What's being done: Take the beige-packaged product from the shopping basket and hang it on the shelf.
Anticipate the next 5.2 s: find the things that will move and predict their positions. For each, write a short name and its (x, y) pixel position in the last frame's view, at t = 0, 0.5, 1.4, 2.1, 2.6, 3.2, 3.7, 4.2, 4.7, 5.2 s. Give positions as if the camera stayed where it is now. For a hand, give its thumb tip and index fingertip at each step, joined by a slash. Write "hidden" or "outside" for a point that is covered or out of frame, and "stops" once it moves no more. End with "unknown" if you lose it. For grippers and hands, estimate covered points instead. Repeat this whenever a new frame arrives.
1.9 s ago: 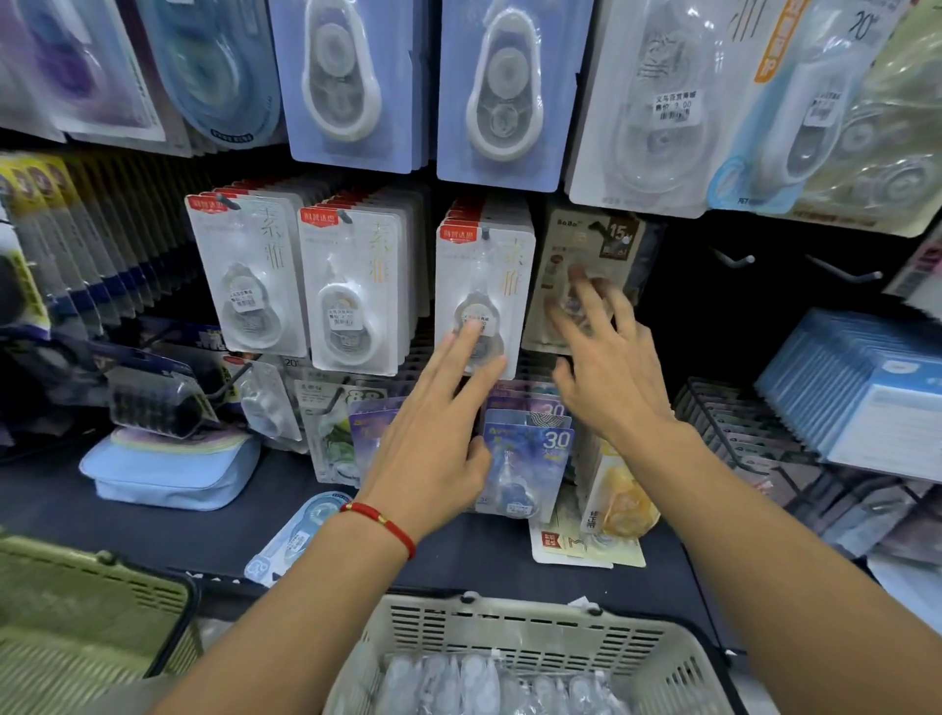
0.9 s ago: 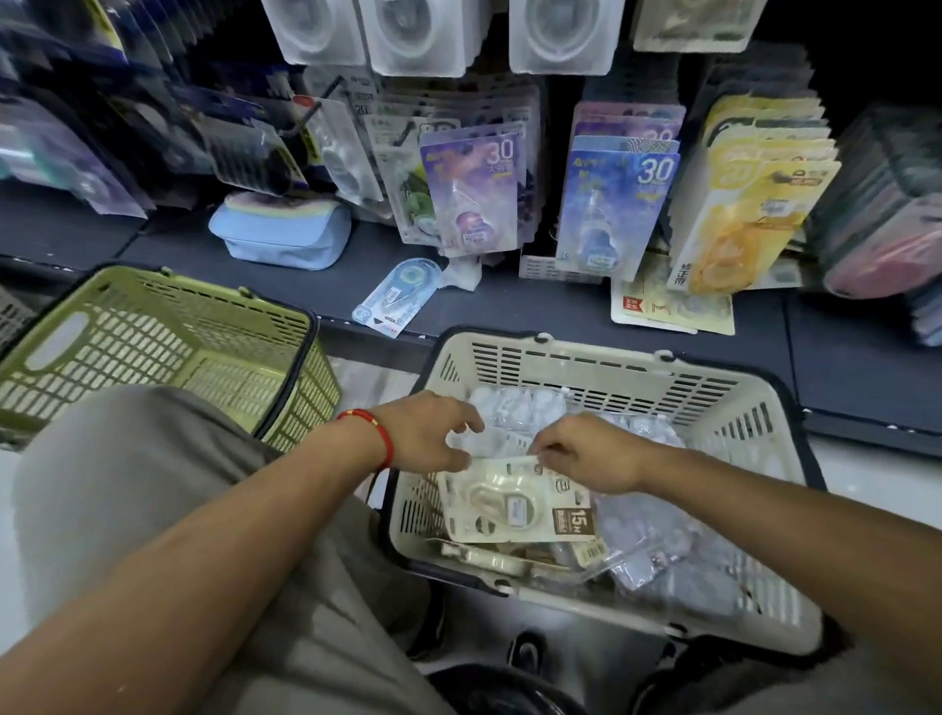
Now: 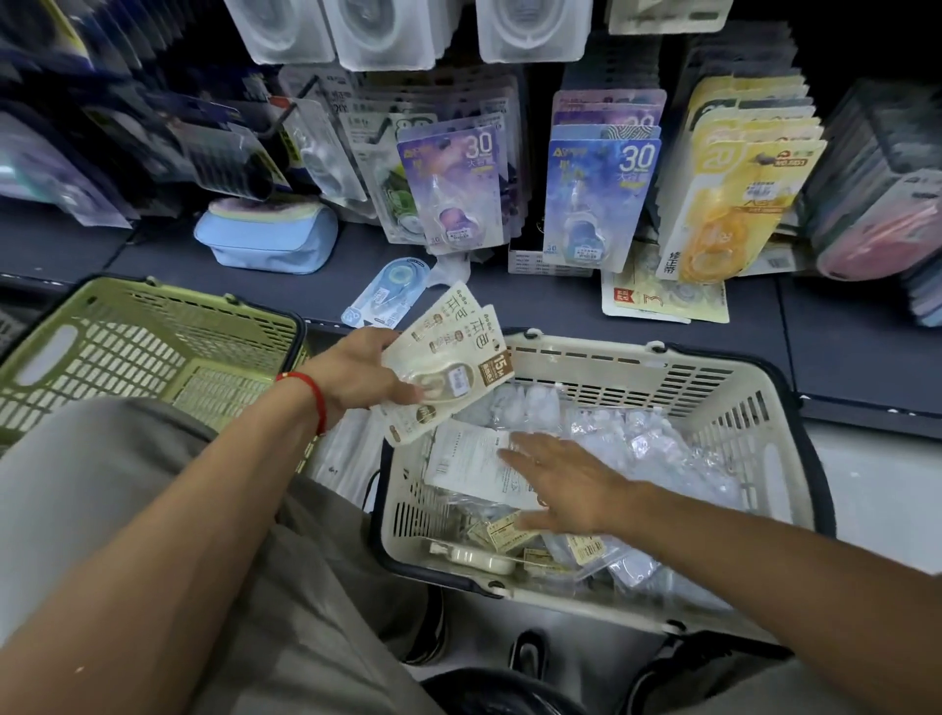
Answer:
beige correction tape pack: (478, 463) (556, 368) (634, 185) outside outside outside outside hidden hidden hidden
beige correction tape pack: (449, 380) (421, 322) (547, 143) outside outside outside outside outside outside hidden
beige correction tape pack: (439, 321) (377, 270) (490, 79) outside outside outside outside outside outside outside
left hand: (416, 405)/(423, 369) (411, 348)/(390, 317) (517, 200)/(494, 149) (598, 32)/outside outside outside outside outside outside (599, 67)/outside
right hand: (521, 514)/(506, 445) (604, 394)/(580, 390) (646, 152)/(673, 106) outside outside outside outside outside outside outside

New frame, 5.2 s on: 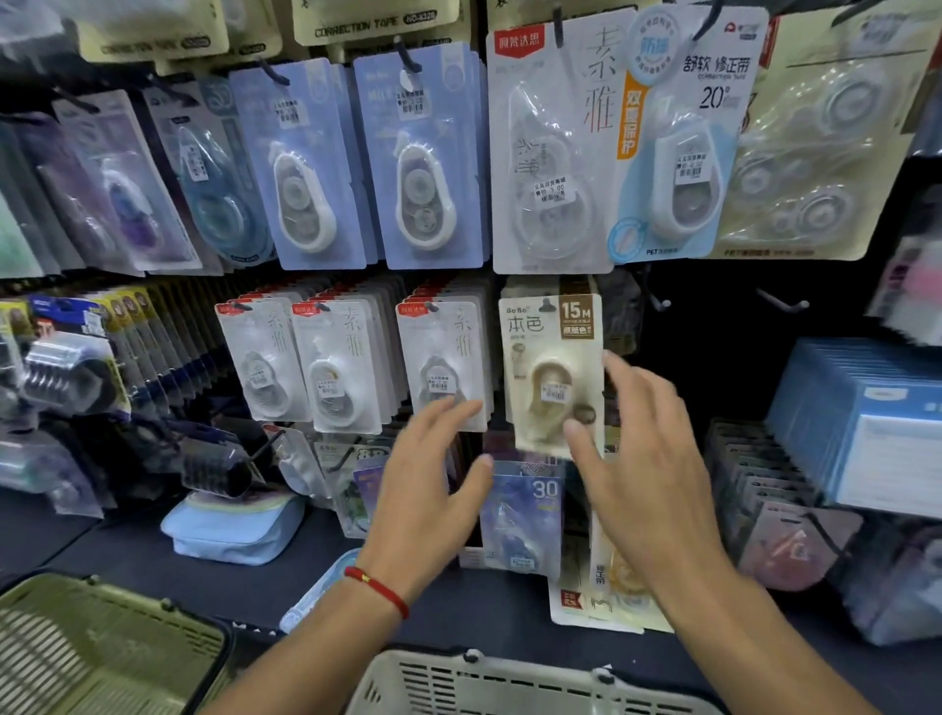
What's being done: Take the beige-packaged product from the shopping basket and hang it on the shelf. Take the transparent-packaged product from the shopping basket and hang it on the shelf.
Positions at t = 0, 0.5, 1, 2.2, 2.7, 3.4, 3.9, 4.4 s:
beige correction tape pack: (553, 372) (549, 355) (553, 339) (553, 339) (553, 339) hidden hidden hidden
beige correction tape pack: hidden hidden outside (538, 450) (553, 386) (551, 360) (548, 404) (548, 404)
cream shopping basket with black rim: (523, 690) (523, 690) (523, 690) (523, 690) (523, 690) (523, 690) (523, 690) outside
left hand: (483, 458)/(481, 400) (419, 510)/(443, 438) outside (488, 532)/(488, 490) (504, 471)/(505, 428) (452, 481)/(463, 394) (426, 664)/(443, 598) outside/(348, 710)
right hand: (573, 424)/(598, 360) (548, 471)/(528, 420) outside (550, 460)/(547, 449) (573, 383)/(558, 397) (548, 431)/(526, 364) (694, 615)/(682, 598) outside

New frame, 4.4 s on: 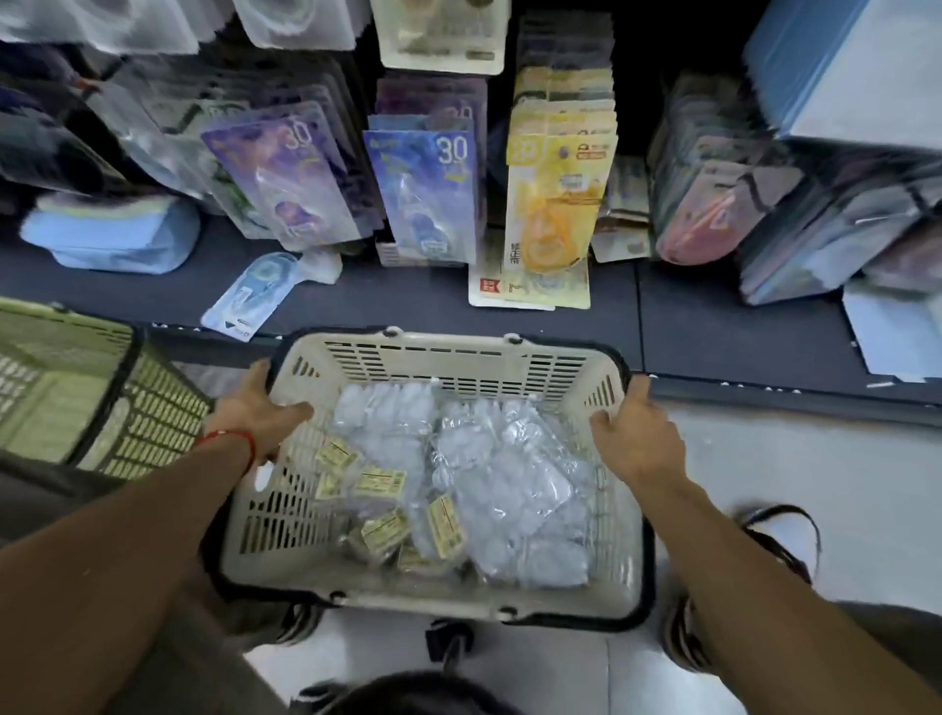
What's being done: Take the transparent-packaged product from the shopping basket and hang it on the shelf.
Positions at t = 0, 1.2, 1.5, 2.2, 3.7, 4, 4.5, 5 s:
cream shopping basket with black rim: (439, 475) (569, 516) stops
clear correction tape pouch with yellow label: hidden hidden hidden hidden (365, 286) (423, 58) outside outside
clear correction tape pouch with yellow label: hidden hidden hidden hidden hidden (275, 3) outside outside
clear correction tape pouch with yellow label: hidden (488, 416) (394, 369) (421, 411) hidden hidden hidden hidden
left hand: (310, 413)/(277, 378) (460, 404)/(458, 360) (361, 381)/(355, 381) (431, 387)/(437, 406) (301, 228)/(416, 237) (461, 126)/(415, 79) outside outside
right hand: (605, 411)/(631, 396) (505, 388)/(507, 403) (493, 385)/(490, 383) (497, 373)/(462, 360) (445, 313)/(404, 267) (446, 137)/outside (579, 3)/outside outside

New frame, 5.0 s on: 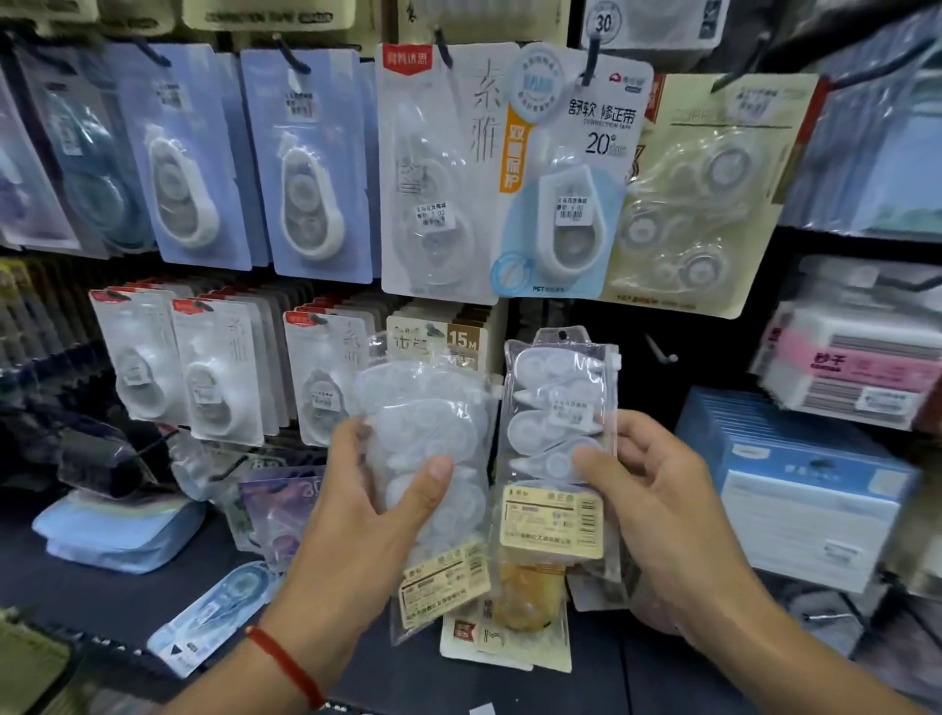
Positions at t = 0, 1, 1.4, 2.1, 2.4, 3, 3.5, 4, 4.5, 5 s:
clear correction tape pouch with yellow label: (556, 450) (537, 385) (537, 385) hidden hidden hidden hidden hidden hidden hidden
clear correction tape pouch with yellow label: (430, 494) (455, 515) (483, 505) (554, 454) (544, 459) (542, 350) hidden hidden hidden hidden
clear correction tape pouch with yellow label: hidden (390, 423) (392, 452) (401, 460) (393, 460) (533, 469) (546, 453) (537, 410) (537, 410) hidden
clear correction tape pouch with yellow label: hidden hidden (362, 416) (325, 406) (315, 404) (423, 466) (387, 450) (401, 447) (541, 460) (534, 439)
left hand: (445, 461)/(406, 412) (472, 481)/(427, 439) (470, 481)/(422, 425) (432, 482)/(368, 417) (422, 476)/(347, 402) (466, 496)/(427, 440) (408, 474)/(377, 429) (409, 482)/(386, 415) (497, 544)/(484, 453) (478, 524)/(479, 459)
right hand: (572, 448)/(569, 427) (489, 545)/(500, 511) (517, 504)/(495, 487) (587, 445)/(572, 459) (571, 459)/(561, 461) (560, 478)/(553, 485) (587, 439)/(567, 443) (563, 481)/(576, 454) (568, 466)/(551, 461) (574, 457)/(573, 429)

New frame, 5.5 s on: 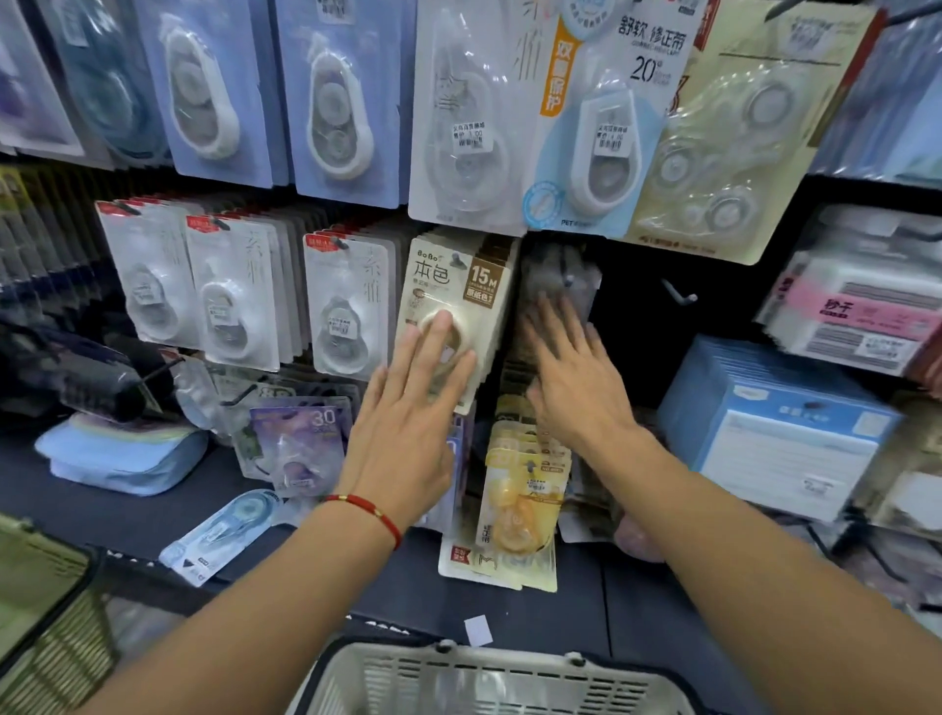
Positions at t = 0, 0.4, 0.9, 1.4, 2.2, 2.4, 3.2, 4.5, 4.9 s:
clear correction tape pouch with yellow label: (555, 302) (546, 320) (546, 320) hidden hidden hidden hidden hidden hidden
clear correction tape pouch with yellow label: hidden hidden hidden hidden hidden hidden outside (557, 390) (577, 382)
clear correction tape pouch with yellow label: hidden hidden hidden hidden hidden hidden outside (487, 426) (441, 396)
clear correction tape pouch with yellow label: hidden hidden hidden hidden hidden hidden hidden (439, 364) (378, 348)
left hand: (435, 437)/(468, 342) (430, 486)/(460, 422) outside outside outside outside outside/(440, 711) (494, 410)/(460, 368) (444, 378)/(403, 340)
right hand: (536, 385)/(531, 314) (559, 402)/(553, 373) outside outside/(582, 703) outside outside outside (573, 368)/(573, 370) (591, 345)/(589, 344)

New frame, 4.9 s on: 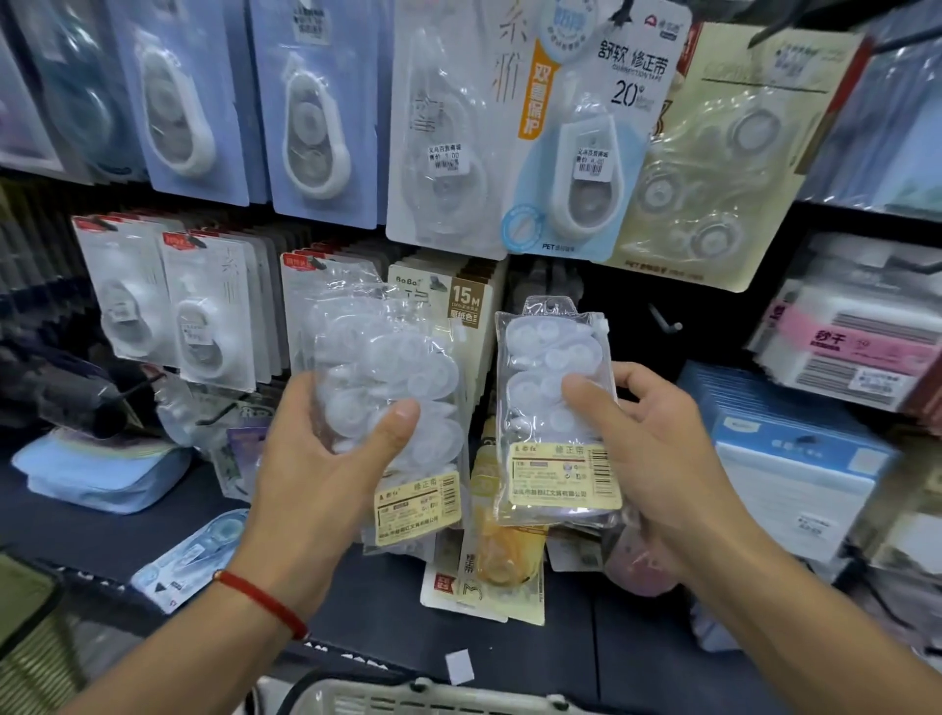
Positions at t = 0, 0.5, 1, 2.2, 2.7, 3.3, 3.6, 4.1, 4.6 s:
clear correction tape pouch with yellow label: (556, 413) (538, 351) (538, 351) hidden hidden hidden hidden hidden hidden
clear correction tape pouch with yellow label: (409, 427) (420, 436) (514, 439) (541, 357) hidden hidden hidden hidden hidden
clear correction tape pouch with yellow label: (341, 376) (353, 379) (411, 434) (405, 440) (508, 438) (533, 399) (540, 359) hidden hidden
clear correction tape pouch with yellow label: hidden hidden hidden (349, 397) (406, 429) (385, 421) (456, 450) (534, 416) (541, 410)
left hand: (411, 409)/(372, 367) (435, 415)/(382, 374) (437, 422)/(414, 403) (429, 423)/(390, 400) (421, 415)/(416, 415) (382, 438)/(386, 416) (462, 485)/(456, 435) (467, 506)/(465, 418) (491, 514)/(481, 415)
right hand: (570, 375)/(570, 373) (537, 419)/(548, 377) (517, 442)/(521, 418) (531, 429)/(558, 367) (532, 422)/(526, 444) (558, 408)/(578, 387) (488, 454)/(499, 439) (570, 412)/(560, 438) (576, 409)/(568, 441)

